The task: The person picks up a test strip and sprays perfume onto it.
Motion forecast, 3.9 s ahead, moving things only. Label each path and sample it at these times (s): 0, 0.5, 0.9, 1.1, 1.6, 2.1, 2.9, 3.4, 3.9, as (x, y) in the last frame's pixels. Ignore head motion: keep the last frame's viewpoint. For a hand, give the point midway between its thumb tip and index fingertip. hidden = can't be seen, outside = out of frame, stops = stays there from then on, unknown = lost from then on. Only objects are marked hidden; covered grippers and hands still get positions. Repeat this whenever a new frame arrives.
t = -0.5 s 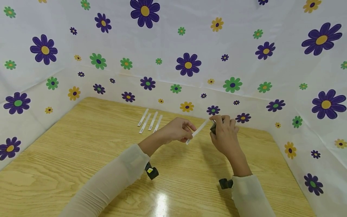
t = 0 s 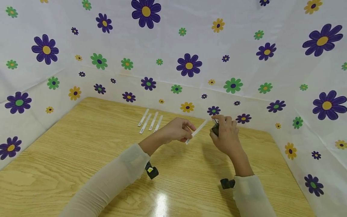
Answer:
white paper test strip: (196, 131) (193, 130) (189, 127) (186, 125) (179, 122) (176, 121) (171, 124) stops
dark perfume bottle: (215, 129) (215, 129) (213, 129) (210, 129) (204, 129) stops
left hand: (194, 133) (190, 132) (187, 129) (184, 128) (177, 125) (175, 124) (171, 127) stops
right hand: (212, 123) (209, 122) (210, 123) (207, 124) (201, 126) (201, 128) (201, 126) (202, 126) (205, 127)

